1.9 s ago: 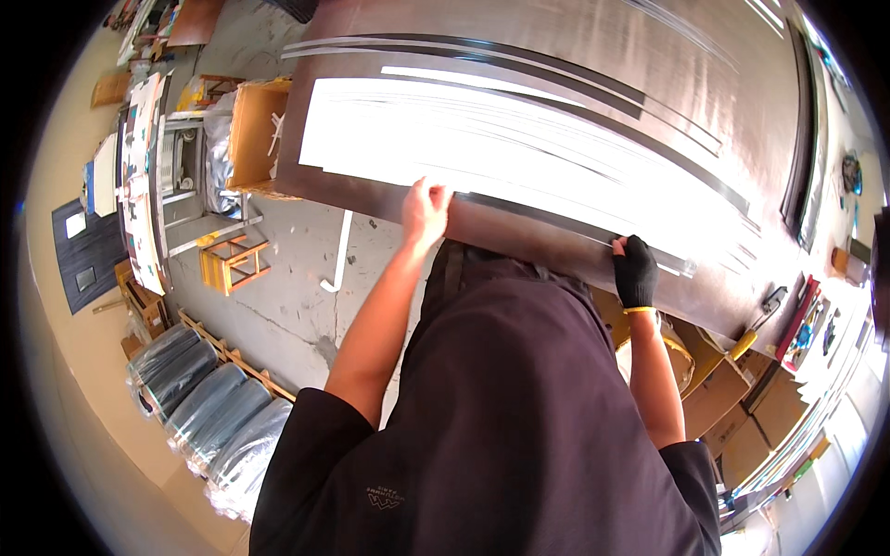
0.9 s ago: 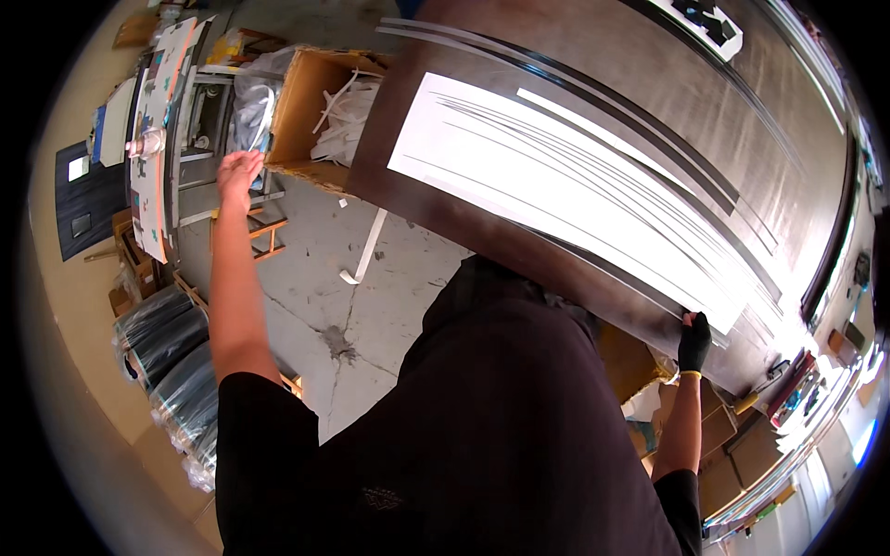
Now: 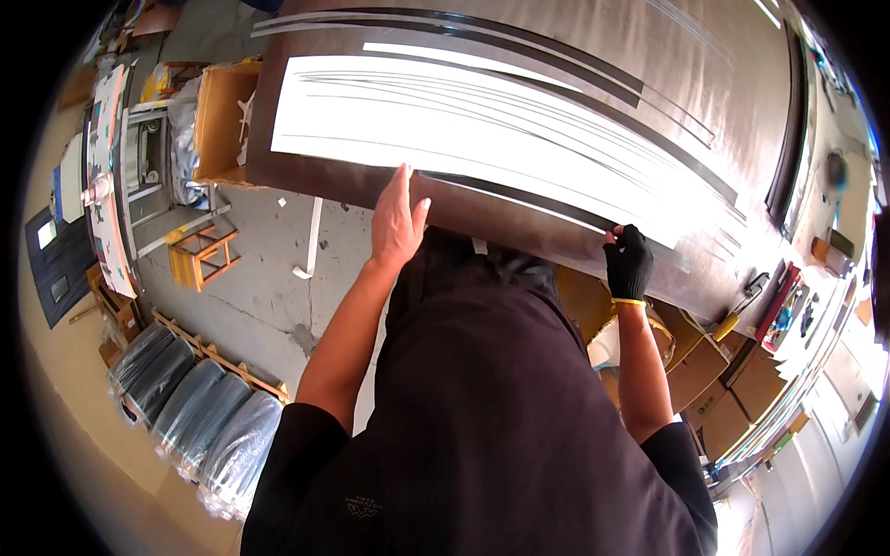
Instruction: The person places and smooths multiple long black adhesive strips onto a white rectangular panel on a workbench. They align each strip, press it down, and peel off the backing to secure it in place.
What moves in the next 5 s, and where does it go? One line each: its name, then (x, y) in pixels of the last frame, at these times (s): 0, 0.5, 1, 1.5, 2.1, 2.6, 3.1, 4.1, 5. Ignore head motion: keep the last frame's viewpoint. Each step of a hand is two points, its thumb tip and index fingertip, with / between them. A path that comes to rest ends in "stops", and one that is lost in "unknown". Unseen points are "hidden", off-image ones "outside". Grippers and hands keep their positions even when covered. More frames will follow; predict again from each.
long glossy translucent adhesive strip: (509, 193) (511, 201) (510, 205) (479, 223) (499, 247) (506, 223) (510, 196) (426, 173) (405, 155)
left hand: (426, 199)/(404, 163) (425, 193)/(405, 157) (421, 193)/(399, 160) (412, 203)/(382, 175) (406, 214)/(444, 203) (339, 188)/(342, 182) (318, 157)/(322, 158) (326, 155)/(337, 155) (306, 147)/(316, 145)
right hand: (608, 237)/(617, 235) (612, 252)/(618, 243) (572, 266)/(585, 231) (576, 262)/(574, 255) (607, 284)/(593, 272) (625, 259)/(621, 248) (620, 235)/(621, 225) (335, 154)/(335, 137) (336, 149)/(341, 147)

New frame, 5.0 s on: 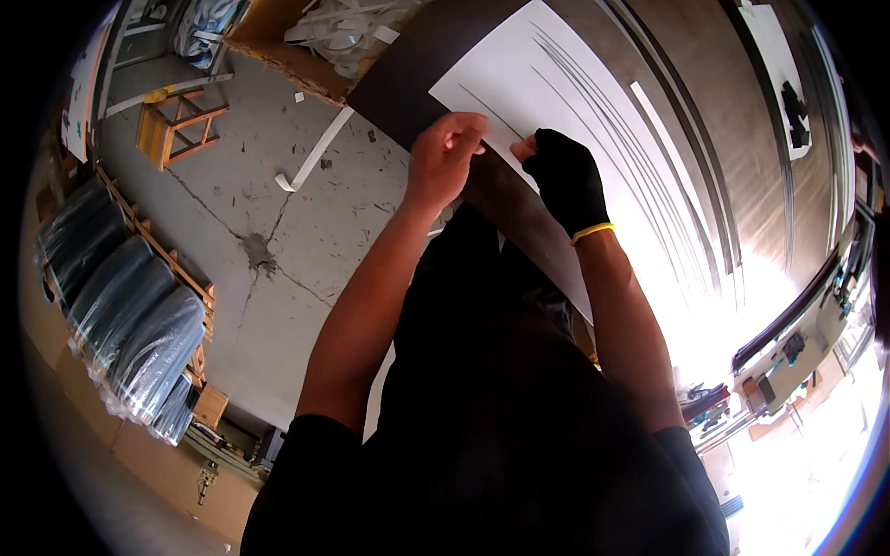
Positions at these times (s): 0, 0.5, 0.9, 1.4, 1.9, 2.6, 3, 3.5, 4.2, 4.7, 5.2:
long glossy translucent adhesive strip: (612, 246) (599, 230) (596, 225) stops
left hand: (482, 123)/(485, 121) (460, 111)/(449, 89) (461, 110)/(449, 90) (461, 111)/(449, 91) (460, 109)/(449, 90) (459, 109)/(450, 90) (460, 109)/(449, 90) (459, 117)/(472, 93) (461, 118)/(471, 94) (459, 115)/(459, 84) (458, 114)/(463, 87)
right hand: (521, 157)/(522, 153) (499, 131)/(501, 121) (500, 126)/(509, 118) (505, 129)/(507, 118) (504, 129)/(507, 117) (502, 128)/(501, 117) (501, 129)/(501, 118) stops

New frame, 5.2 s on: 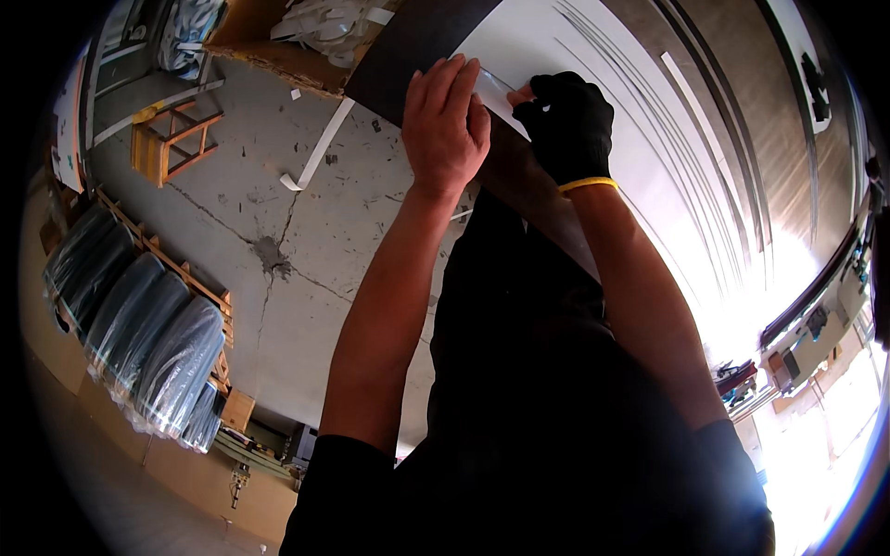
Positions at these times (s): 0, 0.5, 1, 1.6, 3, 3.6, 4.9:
long glossy translucent adhesive strip: (630, 215) (631, 216) (630, 215) (629, 215) (626, 215) (627, 216) (588, 180)
left hand: (473, 94)/(476, 64) (472, 94)/(471, 63) (473, 94)/(465, 58) (474, 94)/(469, 62) (475, 95)/(459, 59) (474, 95)/(461, 60) (469, 99)/(492, 73)
right hand: (515, 105)/(521, 96) (517, 108)/(520, 97) (519, 104)/(521, 95) (516, 105)/(521, 95) (518, 104)/(527, 90) (520, 103)/(526, 91) (567, 152)/(573, 147)

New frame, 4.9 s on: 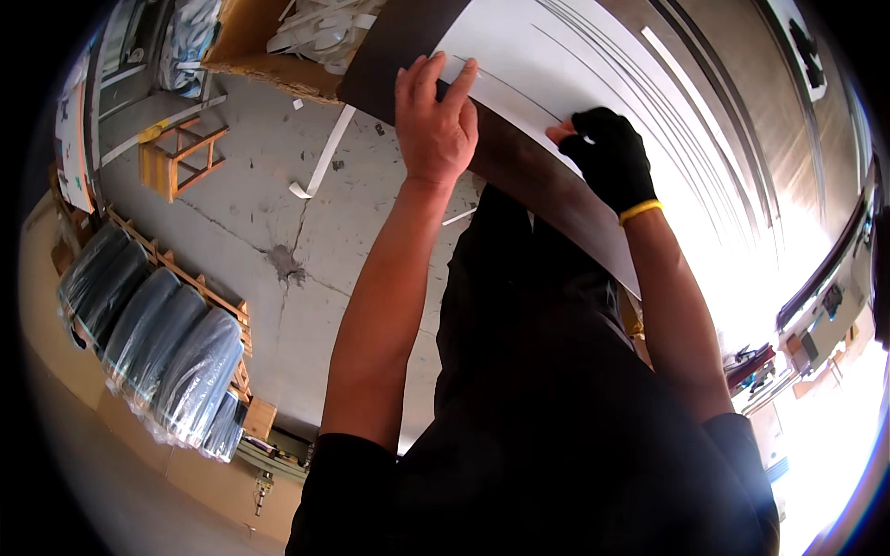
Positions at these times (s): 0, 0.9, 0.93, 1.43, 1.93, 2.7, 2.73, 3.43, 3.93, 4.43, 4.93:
long glossy translucent adhesive strip: (581, 161) (611, 184) (610, 184) (609, 185) (615, 191) (616, 191) (616, 191) (614, 192) (613, 193) (614, 195) (637, 222)
left hand: (457, 93)/(476, 65) (447, 89)/(460, 64) (447, 89)/(460, 64) (447, 91)/(461, 65) (446, 88)/(458, 63) (447, 87)/(457, 63) (447, 87)/(457, 63) (441, 79)/(440, 49) (569, 182)/(592, 151) (563, 180)/(587, 148) (558, 175)/(576, 139)
right hand: (558, 136)/(565, 130) (632, 191)/(645, 199) (631, 192)/(645, 199) (631, 193)/(643, 196) (631, 194)/(640, 191) (628, 190)/(643, 192) (628, 190)/(643, 192) (629, 196)/(636, 185) (628, 192)/(639, 187) (627, 190)/(637, 195) (701, 309)/(705, 308)

